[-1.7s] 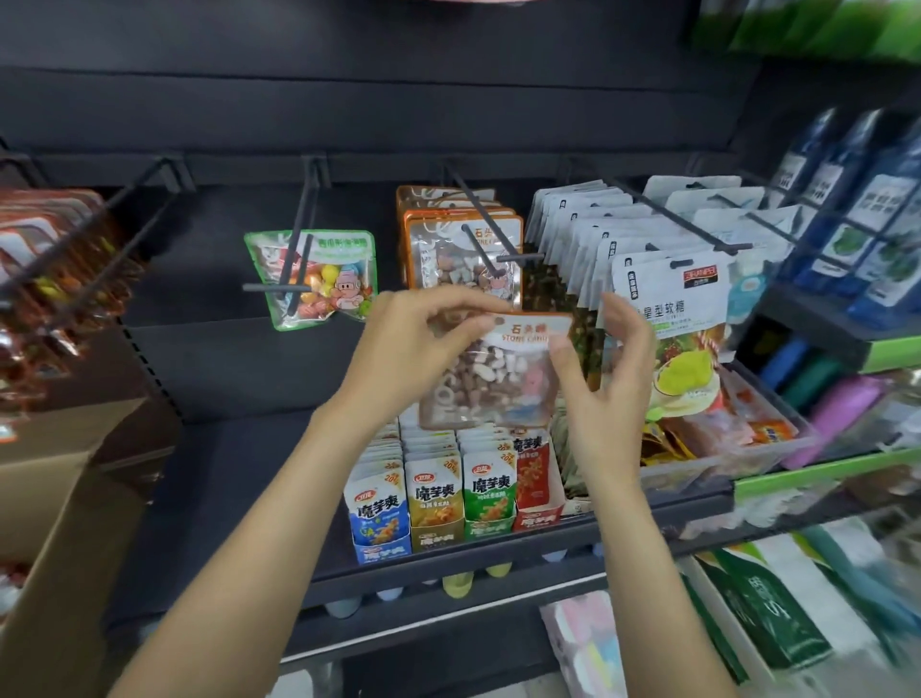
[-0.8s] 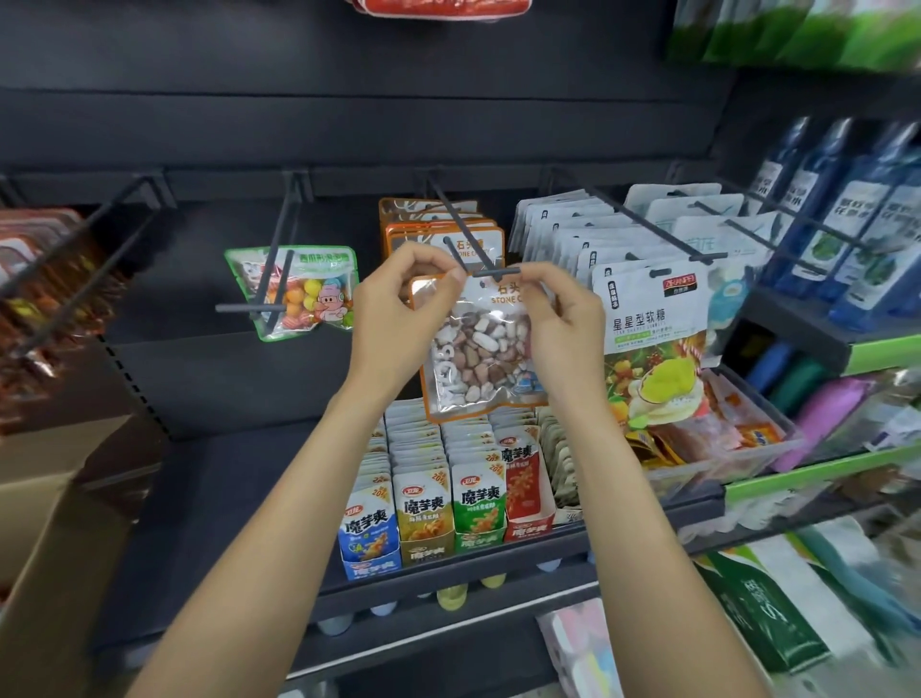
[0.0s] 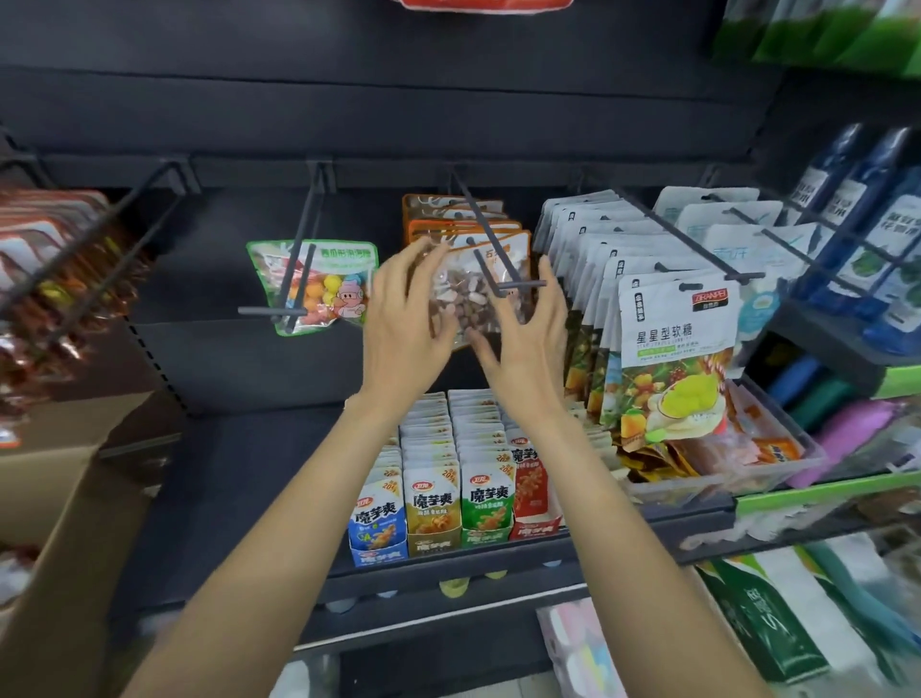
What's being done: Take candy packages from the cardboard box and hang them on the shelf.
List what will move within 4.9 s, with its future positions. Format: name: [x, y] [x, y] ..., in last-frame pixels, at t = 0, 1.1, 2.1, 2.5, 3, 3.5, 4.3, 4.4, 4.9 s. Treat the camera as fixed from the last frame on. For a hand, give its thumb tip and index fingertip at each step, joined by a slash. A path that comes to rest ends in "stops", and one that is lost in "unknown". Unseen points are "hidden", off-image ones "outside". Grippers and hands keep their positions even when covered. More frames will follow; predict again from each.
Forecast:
orange-edged stone candy packet: hidden [55, 625] [55, 625] [59, 618] outside outside outside outside outside
left hand: [441, 309]/[435, 247] outside outside outside outside outside outside outside outside
right hand: [479, 332]/[495, 286] outside outside/[41, 575] [8, 627]/[48, 574] outside outside outside outside outside

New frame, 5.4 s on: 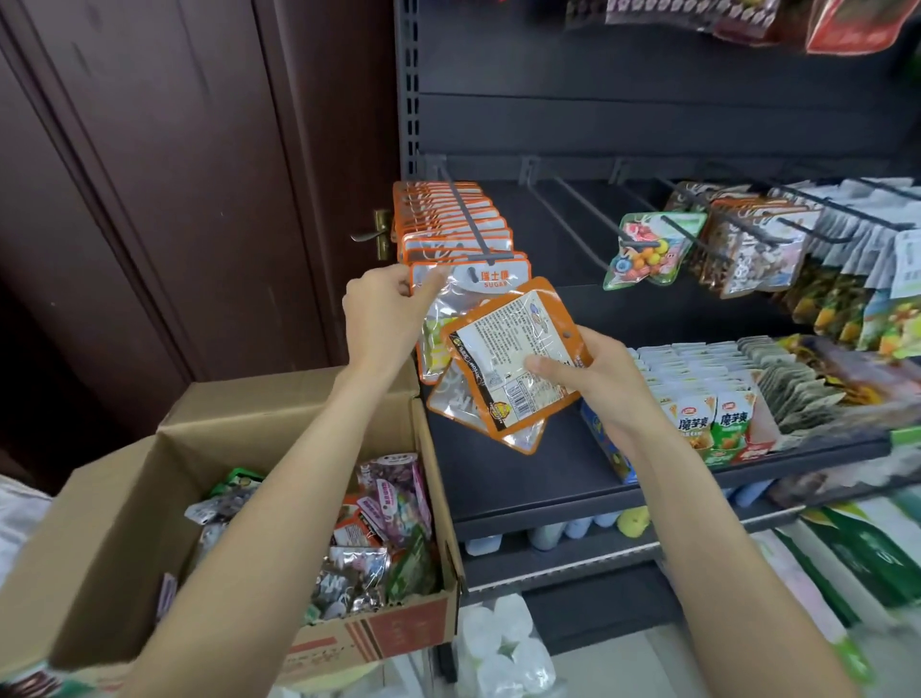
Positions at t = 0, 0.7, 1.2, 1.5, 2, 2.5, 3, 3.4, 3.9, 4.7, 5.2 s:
orange-edged stone candy packet: [518, 355] [549, 358] [671, 398] [822, 396] [693, 426] [766, 400] outside [890, 264] [883, 272] [880, 220] [880, 220]
orange-edged stone candy packet: [482, 403] [501, 400] [578, 389] [602, 391] [614, 383] [700, 357] [783, 326] [833, 328] [809, 309] [838, 296] [858, 281]
left hand: [443, 260]/[416, 309] [429, 272]/[390, 264] [555, 383]/[570, 382] [569, 376]/[581, 369] [620, 396]/[611, 369] [675, 371]/[686, 349] [751, 330]/[744, 307] [787, 333]/[836, 253] [781, 302]/[815, 234] [817, 292]/[802, 236] [841, 275]/[831, 230]
right hand: [526, 360]/[529, 334] [554, 364]/[561, 338] [687, 411]/[685, 385] [801, 428]/[831, 400] [735, 469]/[684, 434] [824, 398]/[774, 352] [901, 351]/outside [866, 274]/[866, 293] [847, 279]/[879, 269] [868, 292]/[878, 273] [889, 255]/[876, 230]

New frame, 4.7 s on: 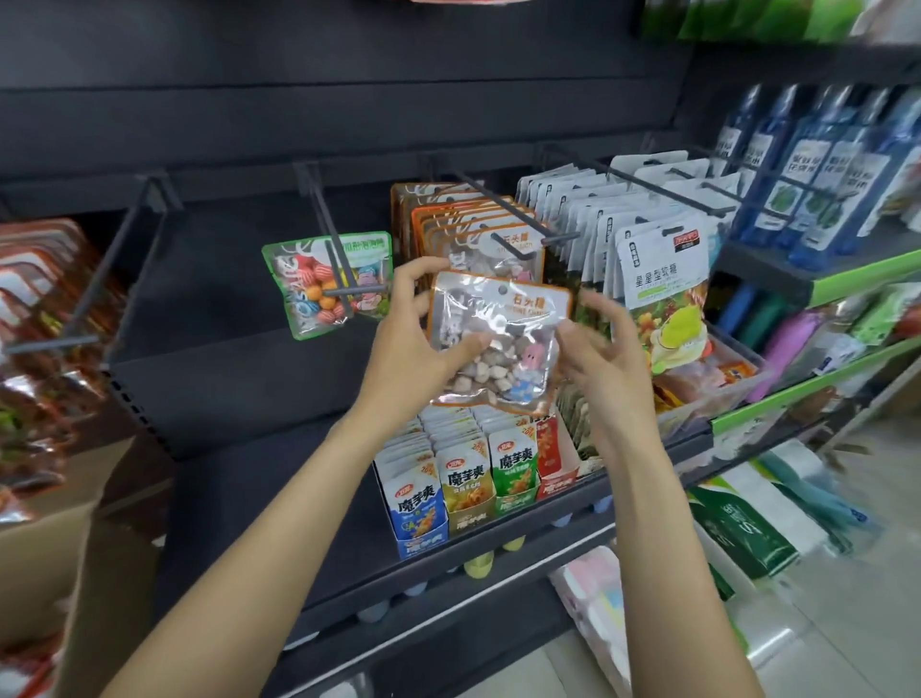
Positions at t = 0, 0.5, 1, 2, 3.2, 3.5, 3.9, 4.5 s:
orange-edged stone candy packet: [498, 343] [535, 314] [526, 312] [488, 276] stops
left hand: [492, 333]/[450, 262] [521, 305]/[499, 247] [510, 300]/[488, 249] [276, 564]/[292, 542] outside outside outside outside
right hand: [559, 322]/[577, 293] [588, 267]/[566, 238] [555, 269]/[552, 240] [366, 511]/[349, 507] outside outside outside outside

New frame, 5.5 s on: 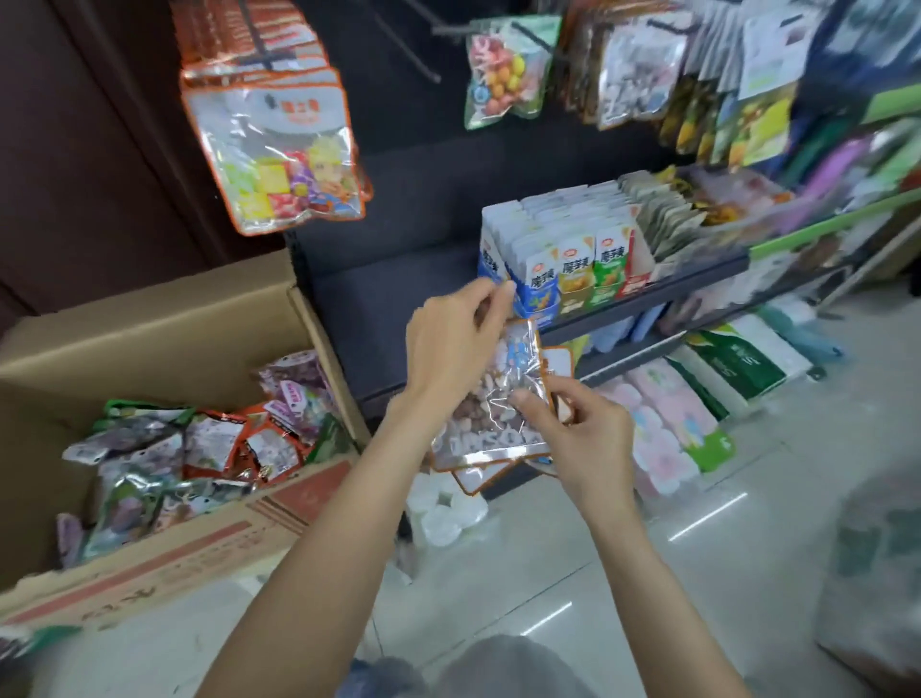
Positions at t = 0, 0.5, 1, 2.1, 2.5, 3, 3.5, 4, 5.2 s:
orange-edged stone candy packet: [492, 400] [717, 244] [736, 134] [770, 26] [723, 31] outside outside outside hidden
orange-edged stone candy packet: [497, 439] [626, 272] [644, 176] [656, 118] [641, 123] [628, 160] [736, 164] [720, 66] [675, 56]
orange-edged stone candy packet: [482, 461] [660, 309] [698, 224] [682, 162] [656, 173] [627, 208] [678, 182] [709, 142] [674, 136]
left hand: [505, 277]/[493, 314] [673, 275]/[635, 248] [665, 190]/[661, 157] [659, 97]/[627, 108] [629, 114]/[616, 121] [622, 156]/[597, 162] [689, 167]/[682, 145] [701, 89]/[685, 91] [649, 138]/[664, 94]
right hand: [512, 388]/[517, 394] [714, 266]/[711, 271] [695, 160]/[729, 91] [700, 39]/[702, 16] [666, 38]/[669, 23] [705, 47]/[725, 19] [721, 137]/[720, 89] [744, 57]/[748, 32] [721, 57]/[717, 44]

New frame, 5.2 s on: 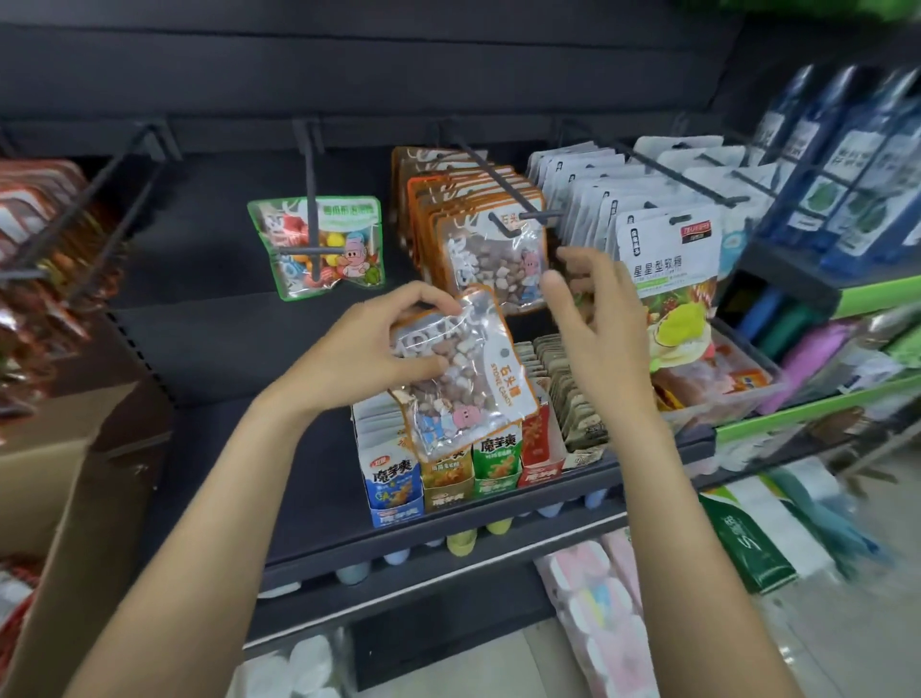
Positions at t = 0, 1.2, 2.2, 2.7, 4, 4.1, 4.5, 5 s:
orange-edged stone candy packet: [463, 374] [489, 257] [482, 261] stops
orange-edged jelly bean packet: hidden hidden hidden [66, 627] [66, 627] [66, 627] [77, 608] [16, 585]
left hand: [450, 362]/[464, 314] [476, 268]/[443, 194] [12, 600]/[50, 576] outside outside/[50, 550] outside/[47, 557] outside/[28, 564] outside
right hand: [544, 273]/[556, 250] [488, 269]/[515, 229] [189, 543]/[179, 539] outside [48, 639]/[48, 575] [47, 634]/[57, 573] [61, 612]/[80, 569] outside/[36, 542]

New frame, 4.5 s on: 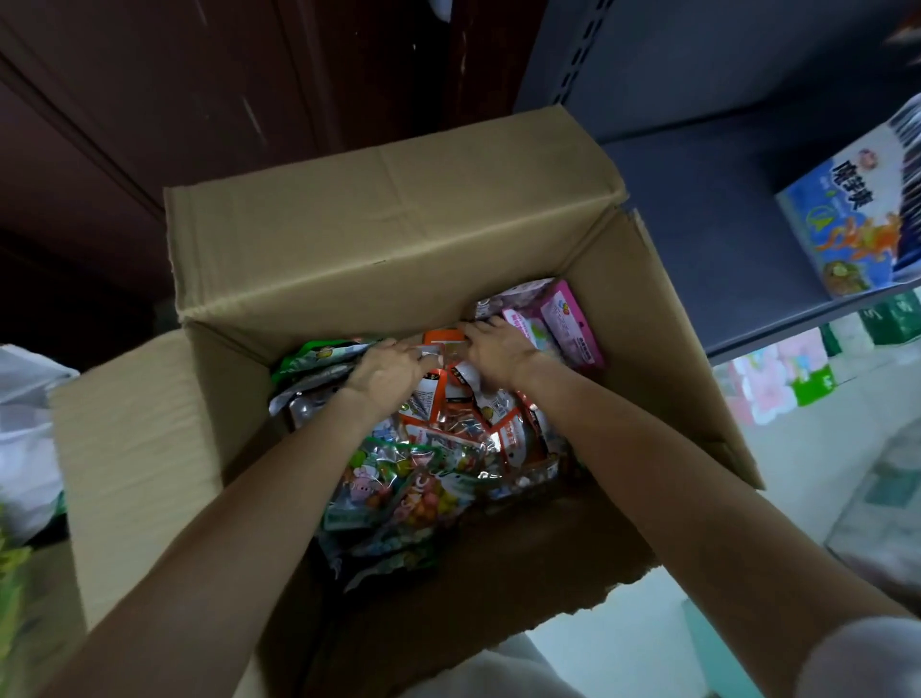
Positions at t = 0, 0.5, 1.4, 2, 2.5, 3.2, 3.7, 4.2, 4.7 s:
orange-edged jelly bean packet: [475, 377] [490, 362] [523, 425] [696, 435] outside outside outside outside outside
pair of bright orange candy packets: [424, 381] [432, 375] [457, 433] [627, 552] outside outside outside outside outside
left hand: [403, 364]/[436, 341] [420, 357]/[432, 327] [495, 441]/[474, 345] [591, 479]/[582, 429] outside outside outside outside outside
right hand: [478, 382]/[457, 343] [478, 353]/[491, 320] [516, 401]/[546, 366] [743, 433]/[746, 390] outside outside outside outside outside

